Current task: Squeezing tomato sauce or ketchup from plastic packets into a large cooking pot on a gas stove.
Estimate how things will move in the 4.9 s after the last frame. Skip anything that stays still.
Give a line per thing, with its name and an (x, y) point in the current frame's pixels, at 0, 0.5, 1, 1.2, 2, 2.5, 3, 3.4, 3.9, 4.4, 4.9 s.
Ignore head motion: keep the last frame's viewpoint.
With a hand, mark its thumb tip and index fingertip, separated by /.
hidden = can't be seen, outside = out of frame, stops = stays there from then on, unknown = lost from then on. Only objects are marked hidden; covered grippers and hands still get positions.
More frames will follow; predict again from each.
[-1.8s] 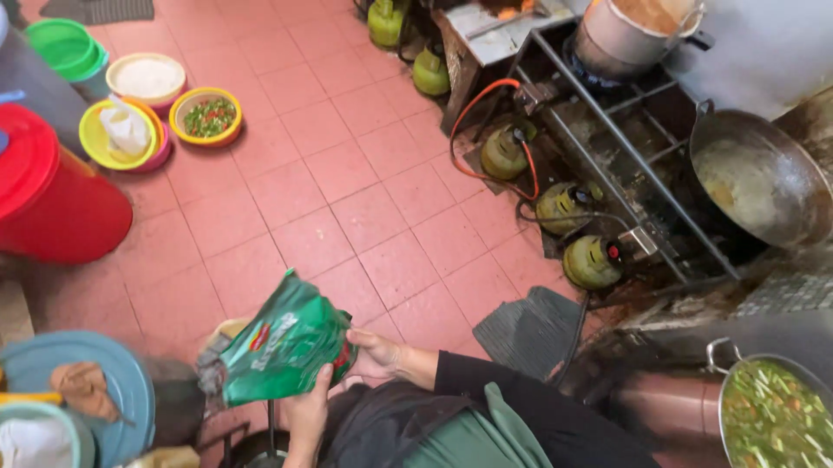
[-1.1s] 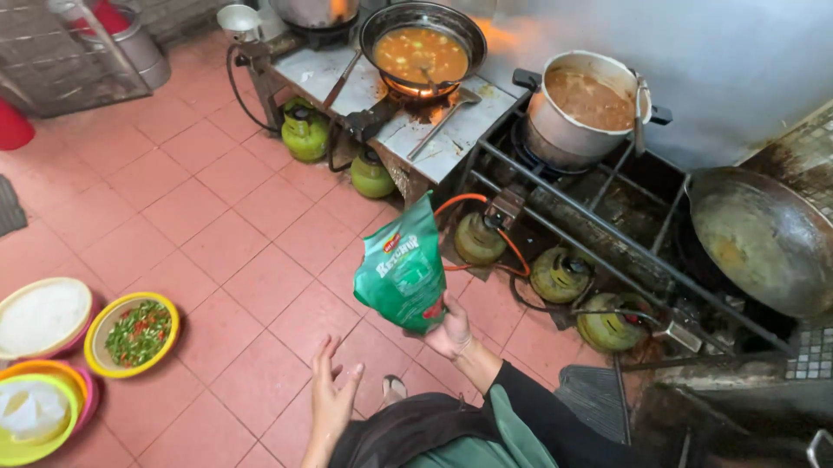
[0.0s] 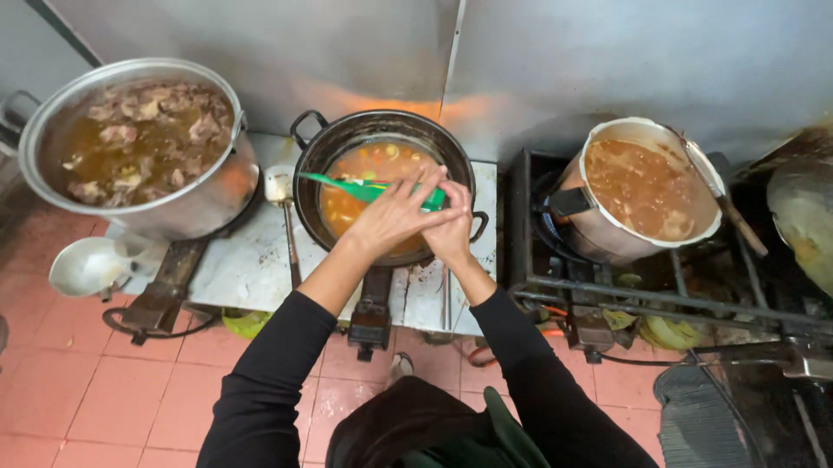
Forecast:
green ketchup pouch: (371, 191) (373, 140) (353, 165) (362, 161) (364, 163) (362, 167) (364, 159) (353, 163) (358, 159) (353, 156) (366, 152)
left hand: (427, 212)/(447, 212) (358, 157)/(356, 145) (357, 159)/(356, 151) (369, 161)/(377, 143) (358, 147)/(372, 142) (363, 149)/(374, 150) (355, 147)/(371, 147) (360, 142)/(353, 148) (356, 139)/(350, 147) (344, 134)/(337, 143) (365, 124)/(364, 129)
right hand: (410, 212)/(437, 183) (385, 170)/(389, 140) (385, 158)/(396, 160) (355, 156)/(374, 130) (387, 153)/(396, 156) (400, 163)/(400, 142) (378, 152)/(378, 153) (370, 147)/(376, 152) (386, 158)/(386, 155) (384, 155)/(389, 154) (381, 136)/(379, 135)

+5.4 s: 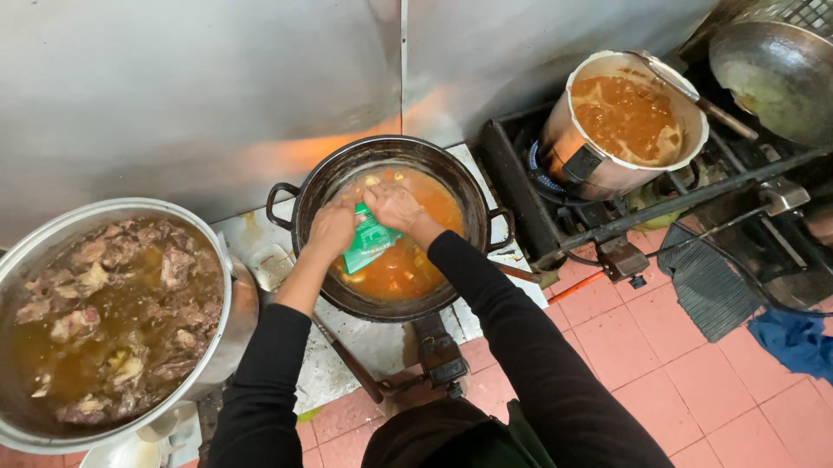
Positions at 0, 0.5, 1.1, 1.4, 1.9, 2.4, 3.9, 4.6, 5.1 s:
green ketchup pouch: (368, 238) (362, 223) (354, 238) (357, 227) (359, 229) (356, 241) (358, 256) (366, 249) (348, 229)
long metal spatula with wooden handle: (510, 272) (510, 272) (510, 272) (510, 272) (510, 272) (510, 272) (510, 272) (510, 272) (446, 257)
left hand: (359, 218)/(350, 206) (347, 214)/(348, 215) (342, 219)/(340, 213) (335, 220)/(341, 220) (343, 234)/(343, 224) (356, 232)/(346, 238) (358, 250)/(354, 244) (365, 242)/(366, 243) (350, 235)/(343, 241)
right hand: (371, 198)/(369, 196) (379, 218)/(372, 205) (366, 216)/(365, 211) (377, 224)/(371, 219) (376, 226)/(370, 215) (374, 223)/(374, 222) (368, 249)/(377, 238) (372, 239)/(375, 240) (483, 278)/(485, 267)

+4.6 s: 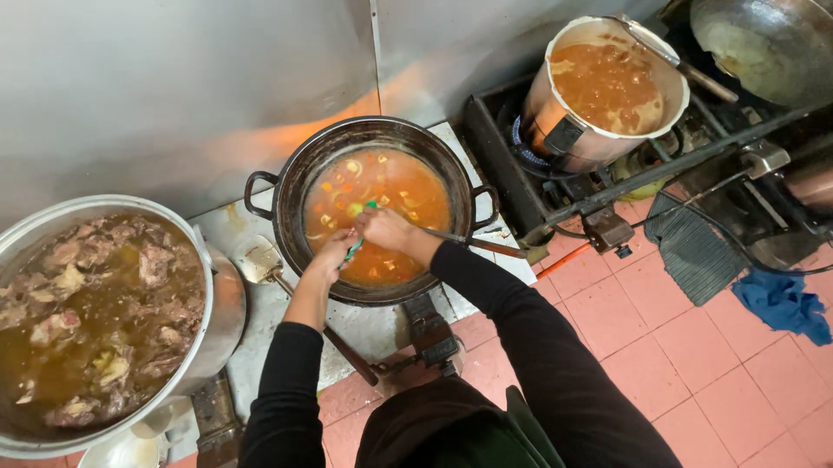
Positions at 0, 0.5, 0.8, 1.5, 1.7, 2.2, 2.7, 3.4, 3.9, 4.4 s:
green ketchup pouch: (357, 239) (338, 219) (335, 214) (325, 209) (319, 206) (332, 217) (309, 249) (304, 268) (434, 269) (712, 343)
long metal spatula with wooden handle: (458, 239) (440, 246) (439, 242) (416, 274) (406, 269) (440, 222) (420, 264) (407, 252) (449, 263) hidden
left hand: (356, 231)/(357, 233) (340, 225)/(333, 232) (338, 231)/(333, 233) (328, 222)/(319, 233) (321, 220)/(312, 230) (330, 230)/(322, 239) (312, 258)/(307, 270) (309, 273)/(306, 287) (437, 270)/(440, 264) (705, 354)/(697, 331)
right hand: (362, 228)/(365, 229) (477, 262)/(479, 250) (478, 264)/(481, 258) (435, 288)/(446, 292) (434, 288)/(443, 290) (474, 258)/(479, 242) (433, 282)/(440, 276) (438, 285)/(440, 270) (472, 292)/(477, 269) (736, 385)/(742, 372)

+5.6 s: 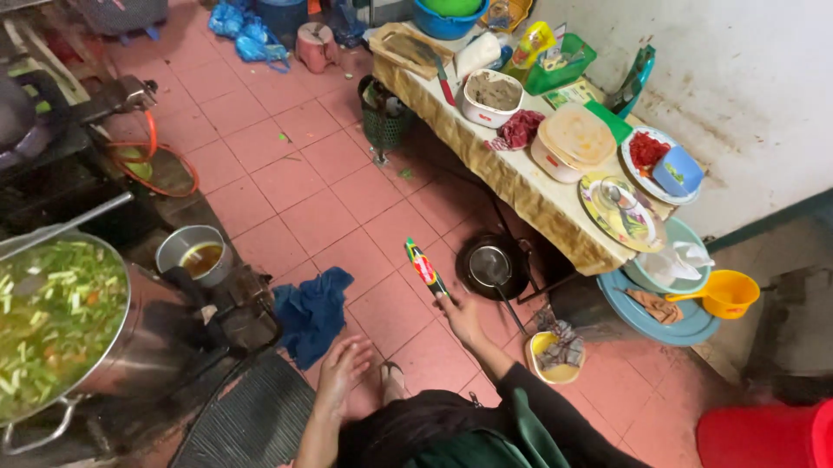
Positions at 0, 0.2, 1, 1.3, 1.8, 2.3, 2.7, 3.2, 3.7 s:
green ketchup pouch: (426, 270) (368, 193) (395, 74) (423, 63) hidden hidden hidden hidden hidden
left hand: (353, 347)/(358, 337) (304, 305)/(309, 295) (313, 68)/(327, 81) (324, 85)/(332, 88) (329, 79)/(332, 81) (377, 147)/(378, 155) (410, 149)/(412, 154) (474, 226)/(474, 232) (505, 164)/(506, 169)
right hand: (441, 296)/(435, 301) (388, 215)/(382, 220) (392, 87)/(390, 94) (419, 74)/(416, 78) (401, 178)/(404, 183) (381, 149)/(380, 149) (411, 160)/(417, 155) (523, 154)/(523, 159) (542, 119)/(540, 124)

